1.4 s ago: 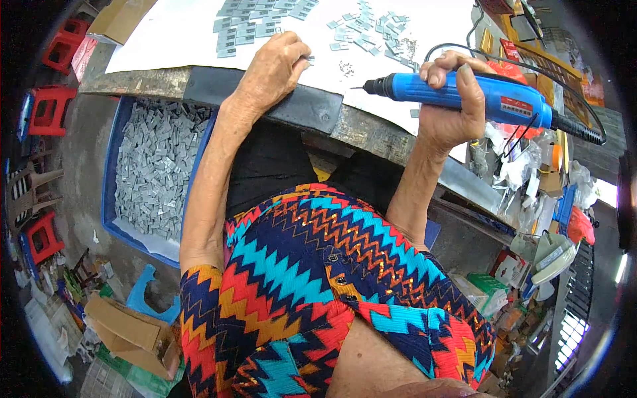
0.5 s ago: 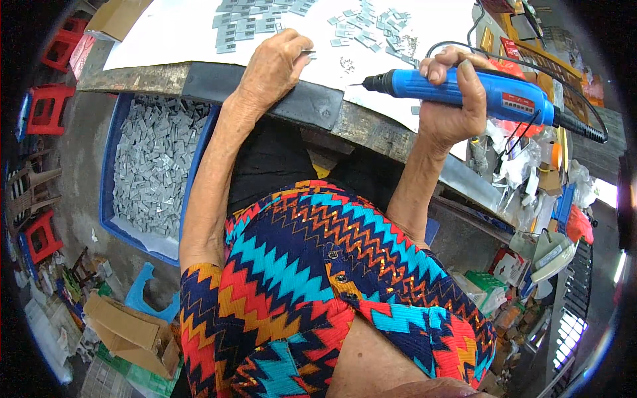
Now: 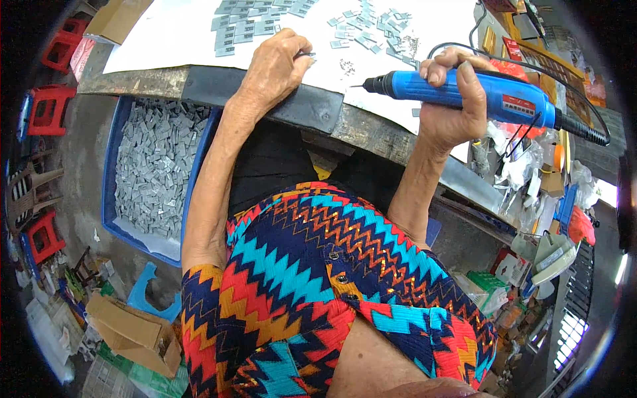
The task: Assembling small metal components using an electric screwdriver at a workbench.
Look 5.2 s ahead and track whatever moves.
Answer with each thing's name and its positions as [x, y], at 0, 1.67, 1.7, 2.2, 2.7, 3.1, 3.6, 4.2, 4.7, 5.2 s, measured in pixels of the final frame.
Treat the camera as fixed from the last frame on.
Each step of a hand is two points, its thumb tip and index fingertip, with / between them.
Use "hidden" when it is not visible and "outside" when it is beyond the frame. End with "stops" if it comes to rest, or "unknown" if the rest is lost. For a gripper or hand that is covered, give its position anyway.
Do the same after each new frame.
blue electric screwdriver: [480, 96] [479, 102] [478, 100] [473, 95] [481, 104] [483, 110] [481, 88] [429, 14] [420, 7] [402, 4]
small gray metal plate: [308, 55] [310, 59] [311, 59] [311, 59] [309, 59] [307, 58] [303, 59] [317, 61] stops
right hand: [466, 75]/[465, 53] [467, 84]/[467, 60] [466, 83]/[465, 59] [457, 71]/[457, 54] [464, 82]/[465, 68] [466, 86]/[469, 73] [467, 68]/[466, 43] outside outside outside

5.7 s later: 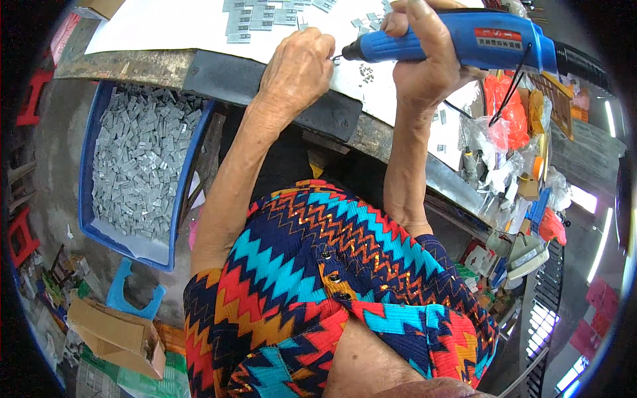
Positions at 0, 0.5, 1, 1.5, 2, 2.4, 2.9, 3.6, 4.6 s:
blue electric screwdriver: [462, 41] [457, 41] [446, 29] [440, 23] [433, 26] [471, 68] [484, 91] [510, 131] [514, 152]
small gray metal plate: [334, 61] [335, 60] [333, 61] [335, 61] [336, 57] [334, 60] [330, 59] [322, 60] [315, 61]
left hand: [327, 58]/[325, 53] [325, 58]/[324, 52] [325, 59]/[322, 53] [325, 58]/[323, 54] [328, 57]/[323, 54] [326, 61]/[325, 52] [322, 59]/[318, 54] [320, 60]/[312, 54] [317, 63]/[310, 55]
right hand: [427, 7]/outside [396, 6]/[402, 2] [396, 1]/outside [371, 2]/outside outside [399, 36]/[425, 20] [385, 56]/[410, 30] [492, 117]/[511, 90] [503, 149]/[513, 124]

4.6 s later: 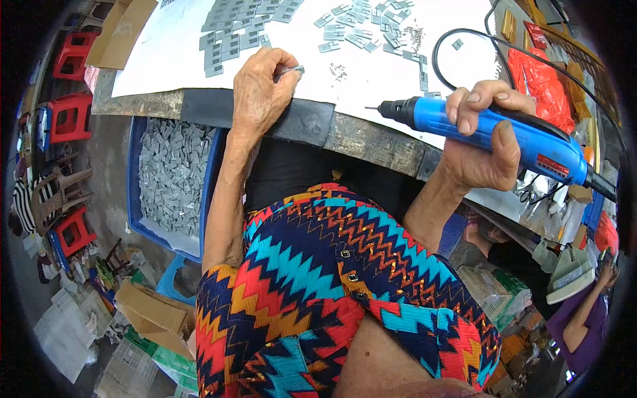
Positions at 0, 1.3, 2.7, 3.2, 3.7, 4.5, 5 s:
blue electric screwdriver: [503, 134] [460, 198] [350, 163] [348, 168] [356, 171] stops
manual screwdriver with gray wrapped handle: hidden [504, 178] [504, 178] [504, 178] [504, 178] [502, 132] [363, 208]
small gray metal plate: [296, 71] [262, 91] [318, 164] [336, 173] [337, 176] [337, 174] [318, 134]
left hand: [296, 72]/[290, 66] [263, 95]/[258, 89] [312, 166]/[312, 164] [328, 177]/[331, 173] [335, 180]/[336, 172] [338, 181]/[344, 167] [316, 141]/[323, 128]
right hand: [505, 133]/[514, 94] [416, 196]/[427, 179] [345, 180]/[366, 164] [338, 185]/[359, 164] [459, 157]/[464, 154] [494, 121]/[502, 111] [376, 182]/[376, 159]

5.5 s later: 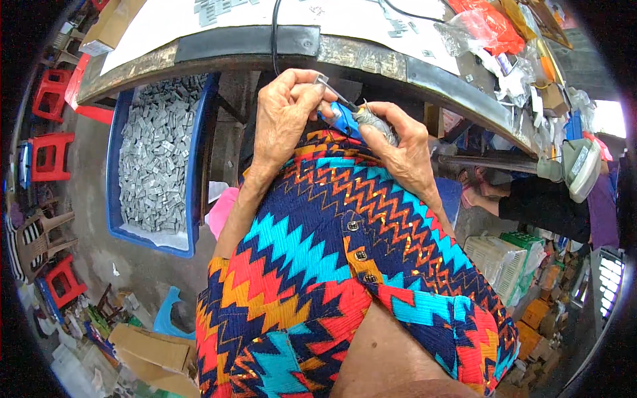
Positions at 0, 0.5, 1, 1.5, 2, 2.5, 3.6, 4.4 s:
manual screwdriver with gray wrapped handle: [373, 121] [370, 121] [360, 133] [361, 131] [362, 122] [369, 130] [451, 53] hidden
small gray metal plate: [321, 81] [320, 80] [319, 84] [325, 84] [325, 82] [320, 93] [330, 101] [338, 81]
left hand: [321, 83]/[323, 81] [318, 86]/[321, 82] [316, 92]/[318, 81] [322, 92]/[322, 87] [322, 89]/[324, 85] [317, 100]/[318, 92] [328, 102]/[333, 98] [336, 74]/[344, 82]
right hand: [362, 129]/[365, 114] [361, 128]/[363, 114] [355, 136]/[350, 107] [350, 136]/[348, 111] [350, 125]/[346, 110] [352, 137]/[352, 116] [445, 57]/[451, 46] [429, 62]/[428, 56]

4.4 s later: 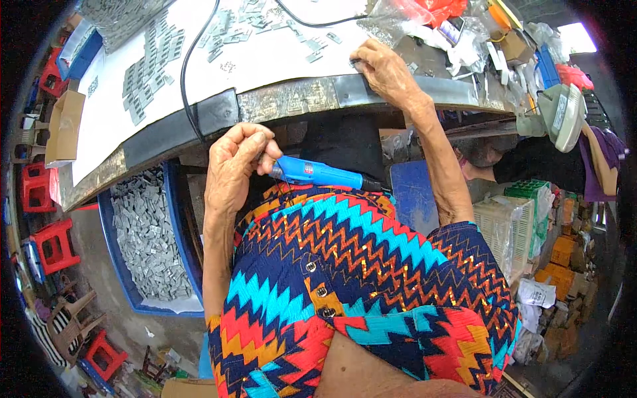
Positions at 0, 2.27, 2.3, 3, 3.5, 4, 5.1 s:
small gray metal plate: hidden hidden hidden [308, 37] [309, 38] [304, 50] [312, 56]
left hand: [260, 133]/[271, 134] [285, 64]/[312, 63] [284, 65]/[311, 64] [289, 75]/[309, 76] [281, 68]/[301, 74] [276, 67]/[289, 75] [289, 77]/[311, 72]
right hand: [358, 66]/[356, 59] [307, 76]/[312, 67] [305, 75]/[308, 68] [317, 46]/[319, 35] [324, 43]/[322, 42] [321, 54]/[317, 50] [332, 75]/[330, 64]

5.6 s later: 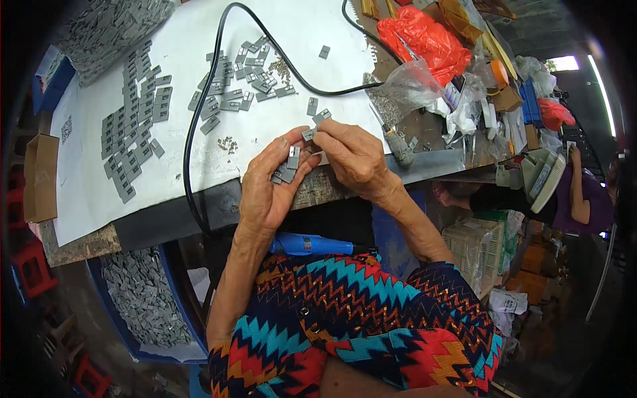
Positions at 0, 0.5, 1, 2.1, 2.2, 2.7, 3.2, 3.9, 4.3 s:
small gray metal plate: [310, 134] [308, 131] [310, 131] [339, 60] [327, 68] stops
handful of gray metal plates: [287, 167] [284, 159] [283, 160] [280, 163] [278, 163] [276, 159] [278, 158] [288, 156] [282, 164]
left hand: [278, 141]/[301, 131] [273, 135]/[296, 123] [272, 132]/[290, 136] [277, 137]/[298, 120] [274, 136]/[296, 117] [255, 127]/[286, 106] [235, 127]/[293, 104] [246, 125]/[300, 108] [261, 132]/[297, 117]
right hand: [327, 148]/[320, 134] [329, 141]/[321, 130] [330, 141]/[323, 131] [347, 68]/[353, 50] [350, 63]/[360, 44] [315, 142]/[312, 133] [295, 166]/[295, 142] [314, 142]/[318, 136] [340, 122]/[341, 113]

